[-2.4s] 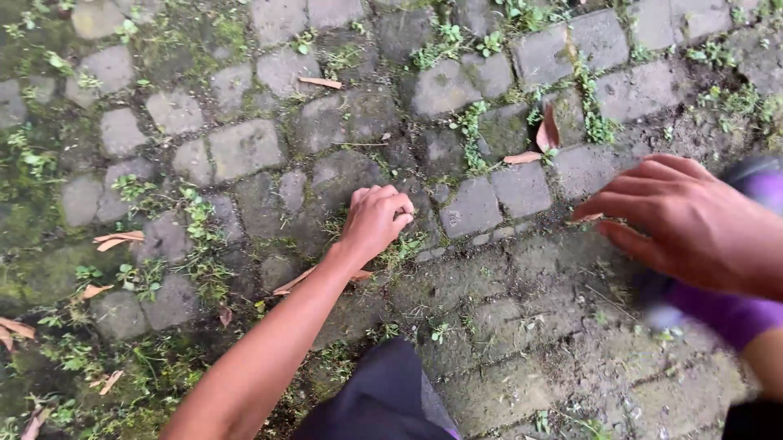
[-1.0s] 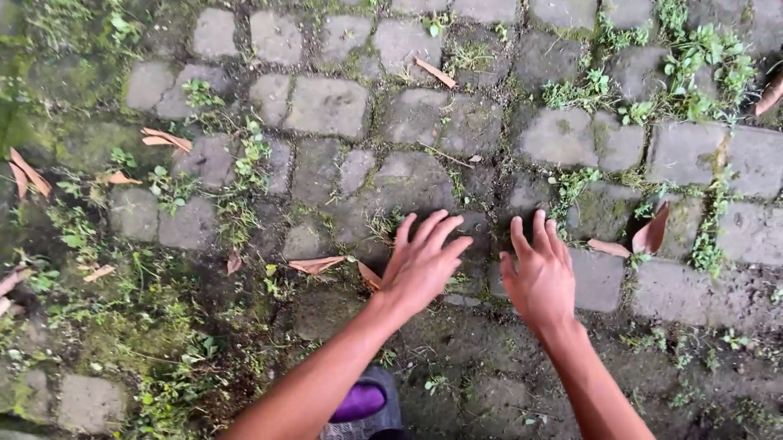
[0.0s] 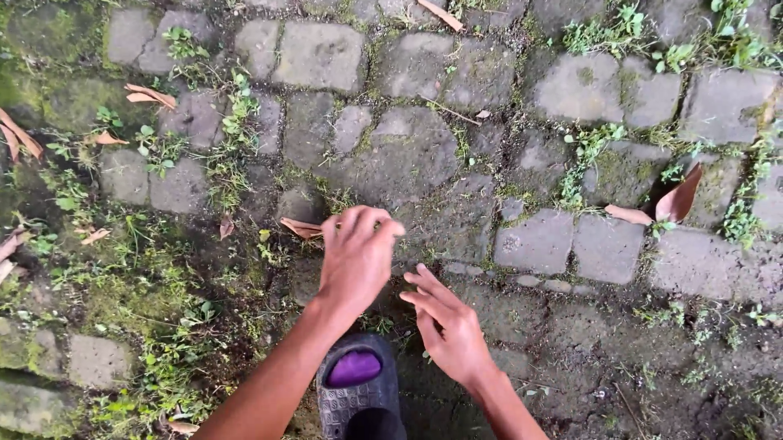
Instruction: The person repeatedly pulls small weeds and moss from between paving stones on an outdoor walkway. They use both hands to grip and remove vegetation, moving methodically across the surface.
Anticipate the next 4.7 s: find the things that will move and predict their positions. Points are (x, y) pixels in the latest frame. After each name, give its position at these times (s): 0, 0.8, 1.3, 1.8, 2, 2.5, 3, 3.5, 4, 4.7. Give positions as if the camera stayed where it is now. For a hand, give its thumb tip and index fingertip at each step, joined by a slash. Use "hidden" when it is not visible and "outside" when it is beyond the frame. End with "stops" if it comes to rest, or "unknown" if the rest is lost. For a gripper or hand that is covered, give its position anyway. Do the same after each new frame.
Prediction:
left hand: (387, 240)/(400, 233) (370, 241)/(383, 234) (466, 205)/(488, 187) (469, 159)/(460, 129) (470, 141)/(467, 138) (419, 192)/(419, 175) (428, 155)/(429, 158) (445, 207)/(448, 199) (507, 199)/(501, 196) (419, 219)/(417, 218)
right hand: (421, 309)/(401, 296) (481, 218)/(509, 180) (402, 300)/(390, 301) (497, 218)/(512, 187) (494, 213)/(508, 185) (493, 217)/(506, 186) (546, 231)/(541, 206) (426, 270)/(417, 250) (537, 221)/(537, 205) (448, 245)/(438, 236)

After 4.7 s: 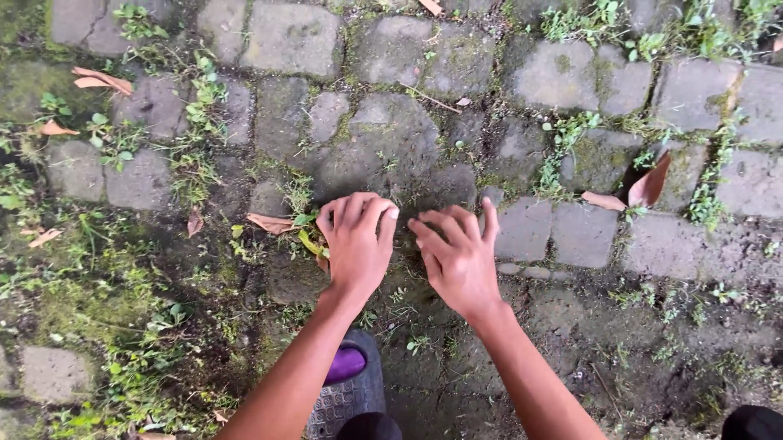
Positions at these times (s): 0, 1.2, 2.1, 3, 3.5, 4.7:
small-leaved weed clump: (563, 141) (556, 161) (509, 180) (498, 192) stops
left hand: (393, 211)/(392, 210) (411, 203)/(416, 196) (407, 207)/(414, 197) stops
right hand: (424, 238)/(413, 228) (493, 195)/(500, 195) (523, 176)/(542, 178) (548, 170)/(557, 172) (540, 181)/(559, 178) (558, 166)/(565, 168)

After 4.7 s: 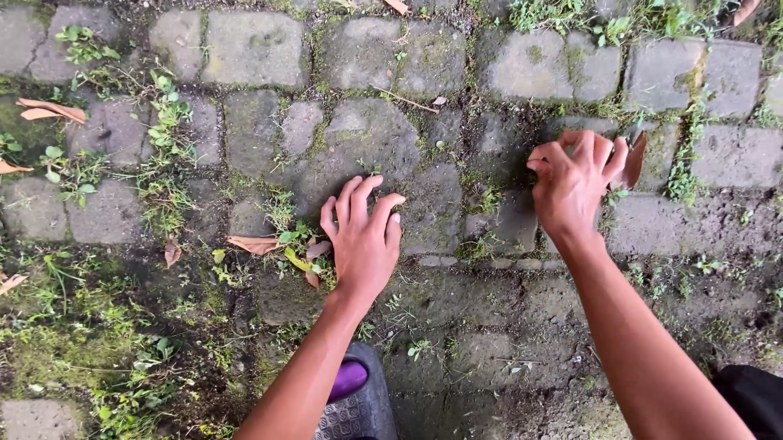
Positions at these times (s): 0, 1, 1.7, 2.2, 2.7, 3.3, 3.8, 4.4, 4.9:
left hand: (393, 216)/(400, 205) (391, 217)/(398, 204) (393, 219)/(399, 207) (393, 218)/(399, 208) (505, 231)/(520, 222) (447, 265)/(464, 253) (273, 264)/(285, 249) (252, 279)/(264, 233) (258, 260)/(277, 249)
right hand: (537, 155)/(545, 157) (515, 189)/(509, 196) (537, 185)/(563, 179) (438, 230)/(449, 239) (578, 271)/(561, 263) (487, 260)/(509, 231) (372, 292)/(349, 270) (655, 256)/(618, 228) (500, 127)/(477, 125)

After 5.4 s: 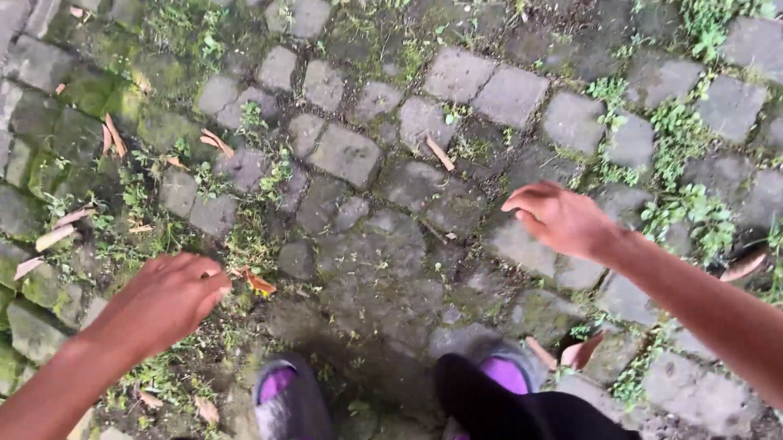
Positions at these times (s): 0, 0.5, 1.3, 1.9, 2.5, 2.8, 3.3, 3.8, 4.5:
left hand: (217, 298)/(229, 291) (416, 226)/(405, 212) (380, 150)/(386, 143) (397, 139)/(393, 140) (409, 114)/(416, 115) (443, 121)/(477, 117) (435, 158)/(447, 158) (420, 139)/(426, 140) (534, 193)/(559, 193)
right hand: (518, 213)/(506, 211) (510, 221)/(495, 215) (492, 209)/(496, 198) (490, 165)/(488, 152) (429, 164)/(434, 163) (375, 177)/(359, 165) (519, 181)/(518, 147) (542, 218)/(560, 195) (588, 202)/(585, 198)

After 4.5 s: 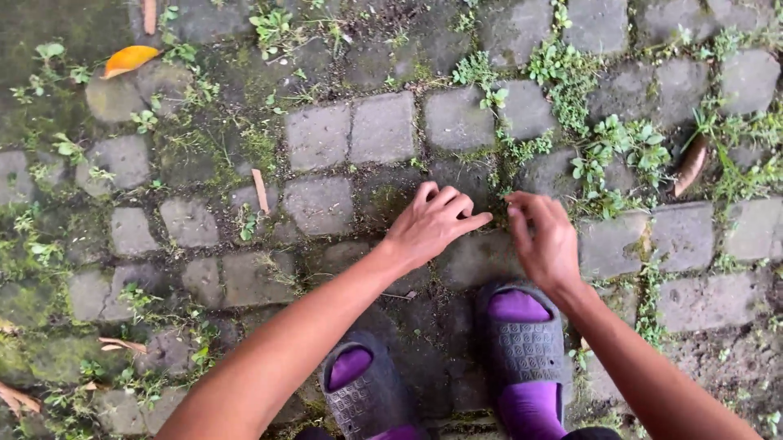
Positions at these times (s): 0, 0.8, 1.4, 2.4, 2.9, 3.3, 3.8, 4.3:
left hand: (460, 223)/(483, 214) (402, 233)/(407, 233) (467, 222)/(463, 218) (485, 155)/(483, 163) (493, 176)/(493, 164) (454, 139)/(457, 140) (459, 154)/(454, 154) (488, 193)/(485, 190)
right hand: (515, 209)/(510, 205) (495, 227)/(504, 219) (518, 213)/(528, 189) (558, 232)/(566, 208) (520, 220)/(525, 205) (531, 222)/(533, 216) (536, 231)/(549, 207) (527, 220)/(533, 223)

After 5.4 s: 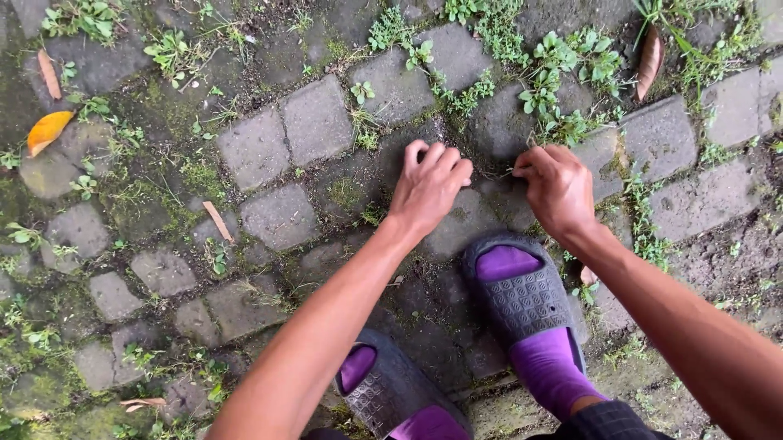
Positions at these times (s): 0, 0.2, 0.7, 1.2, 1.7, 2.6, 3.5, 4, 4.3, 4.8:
leafy green weed clump: (548, 110) (548, 110) (548, 110) (567, 121) (543, 138) (506, 151) (469, 201) (443, 192) (427, 187) hidden
left hand: (469, 175)/(461, 176) (436, 173)/(427, 172) (484, 171)/(498, 140) (553, 116)/(552, 111) (515, 150)/(516, 159) (534, 82)/(532, 89) (449, 183)/(449, 190) (529, 168)/(544, 137) (541, 171)/(531, 158) (483, 174)/(481, 180)
right hand: (515, 169)/(520, 170) (515, 183)/(514, 183) (497, 162)/(484, 155) (581, 161)/(601, 123) (561, 138)/(561, 144) (540, 130)/(545, 132) (515, 177)/(520, 156) (536, 179)/(539, 176) (584, 166)/(604, 135) (569, 141)/(576, 138)

